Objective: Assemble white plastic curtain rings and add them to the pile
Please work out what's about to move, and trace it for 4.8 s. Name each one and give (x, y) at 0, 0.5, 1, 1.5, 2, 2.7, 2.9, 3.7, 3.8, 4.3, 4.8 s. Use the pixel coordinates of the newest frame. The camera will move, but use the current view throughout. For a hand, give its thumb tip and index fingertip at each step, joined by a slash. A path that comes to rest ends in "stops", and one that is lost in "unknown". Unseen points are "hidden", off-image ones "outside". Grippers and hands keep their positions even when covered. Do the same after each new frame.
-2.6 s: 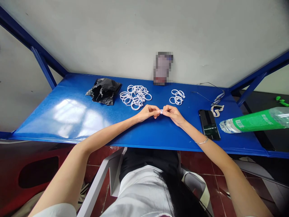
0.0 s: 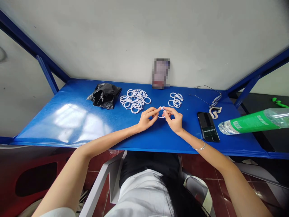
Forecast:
left hand: (158, 114)/(164, 108) (158, 113)/(163, 108) (158, 113)/(162, 109) (158, 113)/(162, 108) (162, 117)/(162, 104) stops

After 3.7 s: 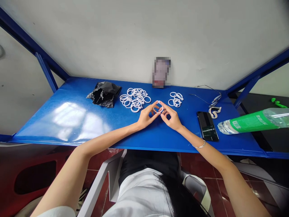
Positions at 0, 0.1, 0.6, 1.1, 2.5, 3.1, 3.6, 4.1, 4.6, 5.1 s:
left hand: (160, 114)/(160, 101) (160, 114)/(160, 101) (160, 115)/(159, 102) (160, 115)/(160, 103) (161, 116)/(160, 104) (162, 116)/(164, 108) (162, 118)/(163, 109) (163, 116)/(165, 106) (161, 113)/(158, 103) (160, 114)/(157, 105)
right hand: (162, 114)/(159, 102) (161, 115)/(159, 102) (162, 114)/(159, 103) (163, 111)/(159, 104) (163, 111)/(159, 105) (164, 108)/(165, 109) (163, 109)/(160, 107) (163, 108)/(160, 110) (163, 109)/(162, 109) (163, 110)/(163, 111)

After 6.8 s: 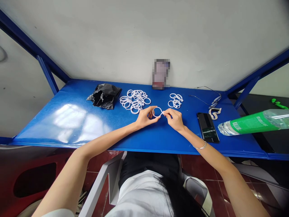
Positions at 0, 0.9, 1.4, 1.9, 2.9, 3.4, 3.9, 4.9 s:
white plastic curtain ring: (157, 112) (157, 112) (157, 110) (157, 111) (157, 113) (176, 103) (170, 99) (170, 99)
white plastic curtain ring: (147, 101) (147, 101) (147, 101) (147, 101) (147, 101) (147, 101) (157, 105) (159, 112)
left hand: (160, 117)/(158, 108) (160, 117)/(158, 108) (159, 116)/(157, 106) (160, 116)/(158, 107) (160, 117)/(158, 109) (155, 112)/(156, 107) (155, 114)/(161, 111) (160, 114)/(160, 111)
right hand: (164, 112)/(164, 116) (164, 113)/(164, 116) (162, 113)/(161, 111) (163, 113)/(161, 113) (163, 114)/(161, 115) (176, 102)/(175, 103) (168, 108)/(166, 106) (165, 109)/(162, 106)

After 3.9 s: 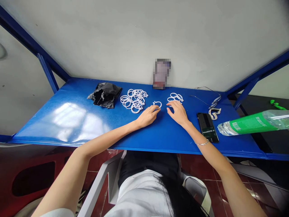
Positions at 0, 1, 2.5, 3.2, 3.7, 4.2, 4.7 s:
white plastic curtain ring: (157, 105) (160, 111) (160, 113) (164, 110) stops
left hand: (156, 113)/(161, 110) (161, 114)/(161, 110) (162, 115)/(157, 114) (161, 111)/(157, 113) (160, 115)/(159, 113) (157, 112)/(157, 112) (157, 112)/(158, 111)
right hand: (168, 108)/(166, 106) (165, 109)/(163, 106) (162, 115)/(163, 115) (161, 113)/(165, 115) (160, 113)/(163, 114) (161, 115)/(162, 103) (159, 116)/(161, 107)

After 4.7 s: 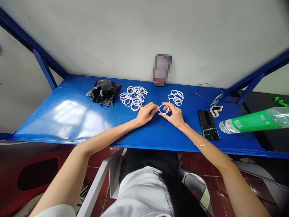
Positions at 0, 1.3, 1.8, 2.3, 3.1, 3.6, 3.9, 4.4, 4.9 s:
left hand: (157, 109)/(158, 109) (158, 109)/(159, 107) (159, 110)/(160, 108) (162, 114)/(159, 113) (162, 114)/(160, 104) (161, 113)/(161, 104) (160, 112)/(161, 103) (161, 113)/(161, 103) (162, 116)/(161, 104)
right hand: (159, 113)/(161, 104) (161, 112)/(159, 102) (162, 108)/(159, 109) (168, 104)/(166, 105) (162, 112)/(162, 102) (162, 110)/(161, 106) (163, 110)/(162, 108) (164, 109)/(163, 108) (165, 108)/(165, 111)

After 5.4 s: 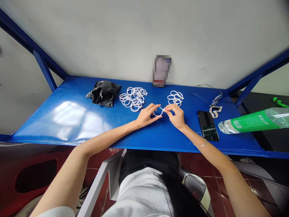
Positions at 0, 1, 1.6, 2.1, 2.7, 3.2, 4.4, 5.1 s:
left hand: (162, 117)/(161, 106) (161, 114)/(159, 104) (159, 109)/(158, 109) (161, 111)/(159, 114) (160, 110)/(161, 111) (161, 112)/(160, 114) (161, 115)/(158, 118) (160, 115)/(159, 117)
right hand: (164, 109)/(165, 112) (160, 111)/(160, 114) (165, 106)/(163, 107) (164, 107)/(164, 114) (162, 111)/(163, 115) (163, 112)/(164, 116) (161, 115)/(163, 119) (161, 115)/(163, 119)

